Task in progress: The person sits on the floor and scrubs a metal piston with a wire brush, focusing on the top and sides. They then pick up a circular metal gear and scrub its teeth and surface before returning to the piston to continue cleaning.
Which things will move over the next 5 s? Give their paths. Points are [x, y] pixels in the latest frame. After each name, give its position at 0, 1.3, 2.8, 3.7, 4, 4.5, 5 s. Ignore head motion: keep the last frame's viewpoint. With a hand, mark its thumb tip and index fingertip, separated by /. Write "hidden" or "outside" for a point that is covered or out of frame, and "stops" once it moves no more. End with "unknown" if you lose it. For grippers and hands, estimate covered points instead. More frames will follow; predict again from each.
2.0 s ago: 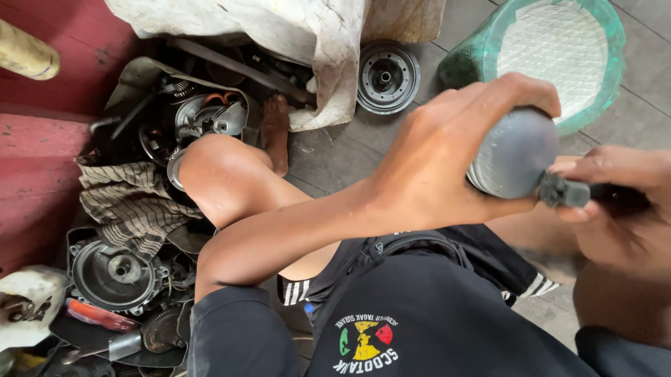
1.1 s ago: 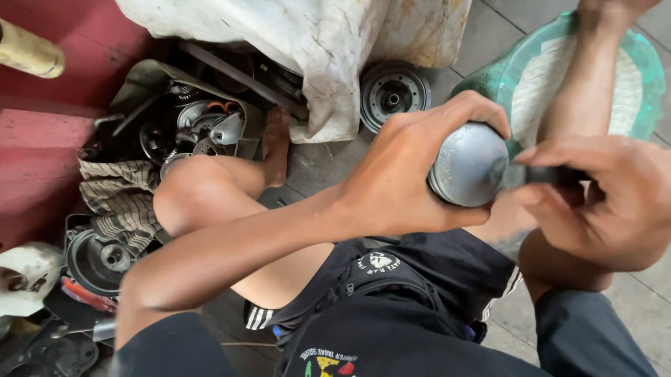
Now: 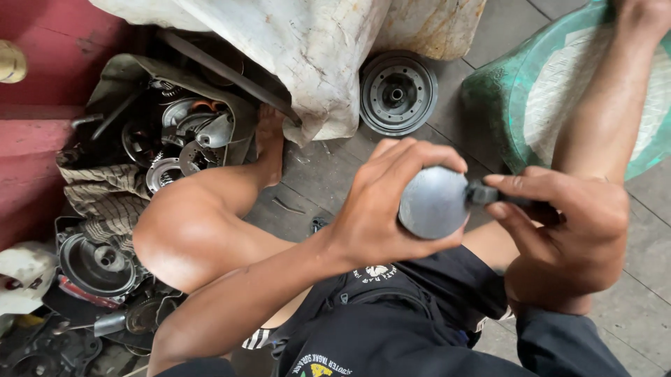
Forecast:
metal piston: [433, 203] [443, 246] [447, 210] [442, 203] [441, 196] stops
black wire brush: [505, 199] [553, 258] [538, 247] [536, 212] [507, 228] [529, 207] [515, 226]
left hand: [467, 226]/[460, 172] [493, 296]/[489, 236] [480, 251]/[473, 169] [465, 139]/[484, 162] [465, 137]/[476, 150] stops
right hand: [488, 204]/[499, 185] [514, 260]/[535, 235] [532, 238]/[510, 201] [520, 215]/[527, 185] [494, 250]/[483, 200] [502, 244]/[501, 215] [494, 259]/[474, 211]

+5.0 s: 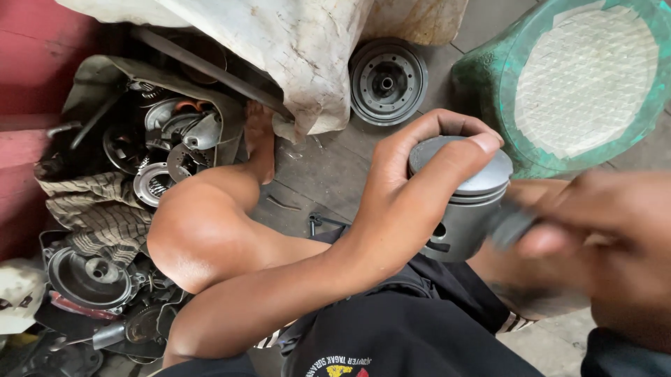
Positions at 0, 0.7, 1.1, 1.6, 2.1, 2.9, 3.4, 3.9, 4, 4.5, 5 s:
black wire brush: [529, 222] [494, 264] [531, 223] [518, 245] [492, 261] [482, 239] [459, 255] [465, 260] [495, 230] [486, 246] [484, 264]
right hand: [511, 258]/[484, 208] [500, 260]/[487, 228] [515, 262]/[500, 240] [508, 272]/[499, 235] [510, 270]/[522, 246] [489, 246]/[505, 228] [489, 254]/[500, 243] [487, 255]/[489, 251] [487, 248]/[487, 230] [503, 244]/[503, 220] [505, 262]/[501, 239]

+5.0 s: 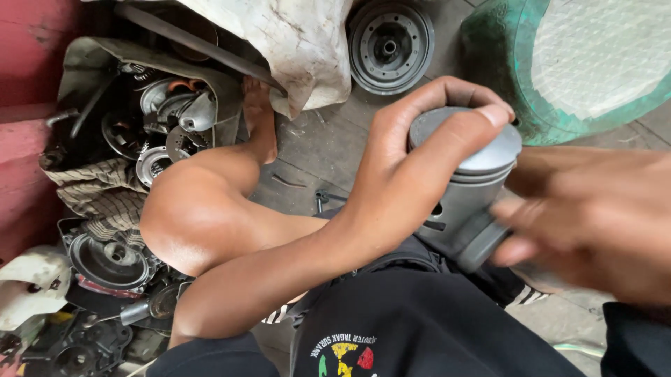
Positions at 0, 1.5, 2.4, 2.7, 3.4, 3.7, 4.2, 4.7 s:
metal piston: [463, 173] [479, 152] [476, 158] [478, 154] [493, 173] [491, 171] [499, 168] [501, 148]
black wire brush: [489, 239] [523, 215] [516, 183] [546, 162] [599, 166] [599, 162] [606, 164] [593, 178]
left hand: [492, 109]/[504, 122] [517, 114]/[508, 69] [518, 83]/[510, 97] [521, 81]/[508, 95] [539, 91]/[535, 96] [550, 102]/[536, 102] [557, 110]/[542, 101] [556, 131]/[522, 84]
right hand: [511, 237]/[508, 210] [551, 203]/[509, 177] [536, 182]/[519, 151] [538, 172]/[531, 145] [585, 166]/[583, 129] [589, 163]/[590, 128] [586, 165]/[588, 134] [580, 185]/[579, 145]

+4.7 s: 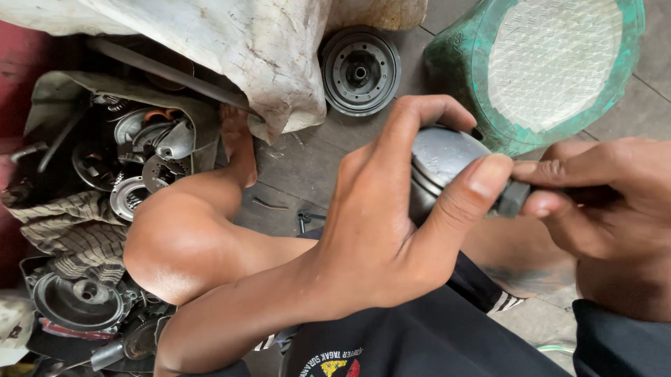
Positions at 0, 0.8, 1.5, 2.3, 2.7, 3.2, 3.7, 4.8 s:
metal piston: [449, 178] [460, 200] [459, 190] [452, 156] [471, 144] [442, 126] [449, 133] [482, 153]
black wire brush: [535, 195] [552, 187] [541, 175] [515, 150] [528, 133] [501, 146] [556, 177] [536, 141]
left hand: [485, 166]/[462, 125] [426, 131]/[475, 127] [446, 171]/[470, 120] [456, 155]/[444, 90] [501, 182]/[474, 69] [443, 148]/[433, 58] [510, 178]/[446, 57] [517, 194]/[517, 78]
right hand: [524, 202]/[521, 167] [546, 191]/[535, 157] [533, 180]/[535, 170] [518, 156]/[521, 155] [533, 134]/[541, 144] [499, 143]/[507, 150] [549, 181]/[543, 162] [535, 141]/[533, 150]

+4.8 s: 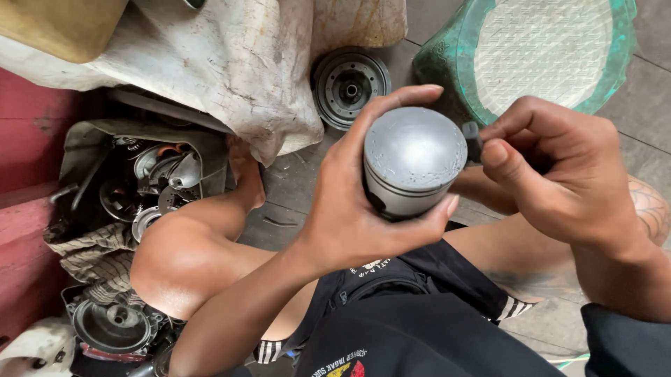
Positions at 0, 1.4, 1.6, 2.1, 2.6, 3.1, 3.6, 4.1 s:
metal piston: [414, 162] [414, 161] [409, 152] [409, 155] [378, 177] [382, 186] [386, 195] [383, 198]
black wire brush: [488, 143] [518, 154] [509, 154] [518, 164] [451, 212] [428, 241] [453, 211] [458, 217]
left hand: [451, 197]/[432, 94] [460, 211]/[404, 69] [455, 206]/[388, 74] [444, 206]/[396, 84] [358, 133]/[401, 122] [367, 130]/[406, 130] [369, 140]/[406, 138] [374, 144]/[408, 148]
right hand: [484, 144]/[489, 151] [513, 151]/[522, 144] [502, 156]/[511, 147] [486, 173]/[490, 146] [468, 210]/[457, 177] [450, 232]/[439, 201] [440, 230]/[433, 202] [456, 246]/[453, 221]

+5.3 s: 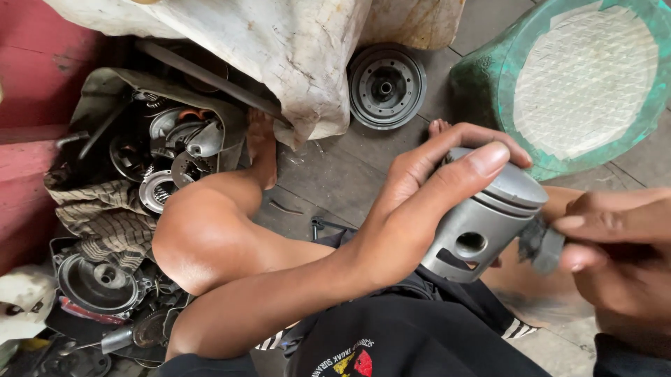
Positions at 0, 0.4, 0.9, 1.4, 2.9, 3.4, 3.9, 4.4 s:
metal piston: [484, 218] [479, 214] [486, 219] [485, 216] [484, 219] [483, 218] [471, 214] [482, 217]
black wire brush: [561, 249] [495, 290] [546, 255] [530, 260] [553, 241] [541, 236] [491, 260] [522, 237]
right hand: [538, 271]/[541, 272] [517, 273]/[508, 265] [525, 264]/[515, 243] [520, 282]/[508, 259] [516, 261]/[511, 239] [521, 258]/[521, 228] [505, 260]/[503, 228] [507, 251]/[503, 222]

